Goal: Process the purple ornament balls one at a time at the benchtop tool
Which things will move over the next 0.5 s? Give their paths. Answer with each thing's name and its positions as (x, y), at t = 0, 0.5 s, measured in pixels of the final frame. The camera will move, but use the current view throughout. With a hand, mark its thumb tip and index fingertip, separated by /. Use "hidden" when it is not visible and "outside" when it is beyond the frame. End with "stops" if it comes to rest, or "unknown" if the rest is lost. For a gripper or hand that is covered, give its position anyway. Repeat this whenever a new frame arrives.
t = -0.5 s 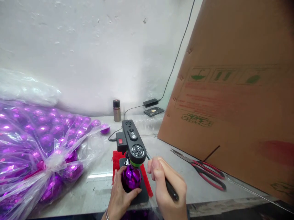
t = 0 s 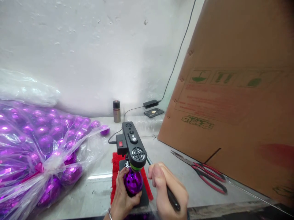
right hand: (156, 168)/(151, 186) (159, 174)/(146, 189)

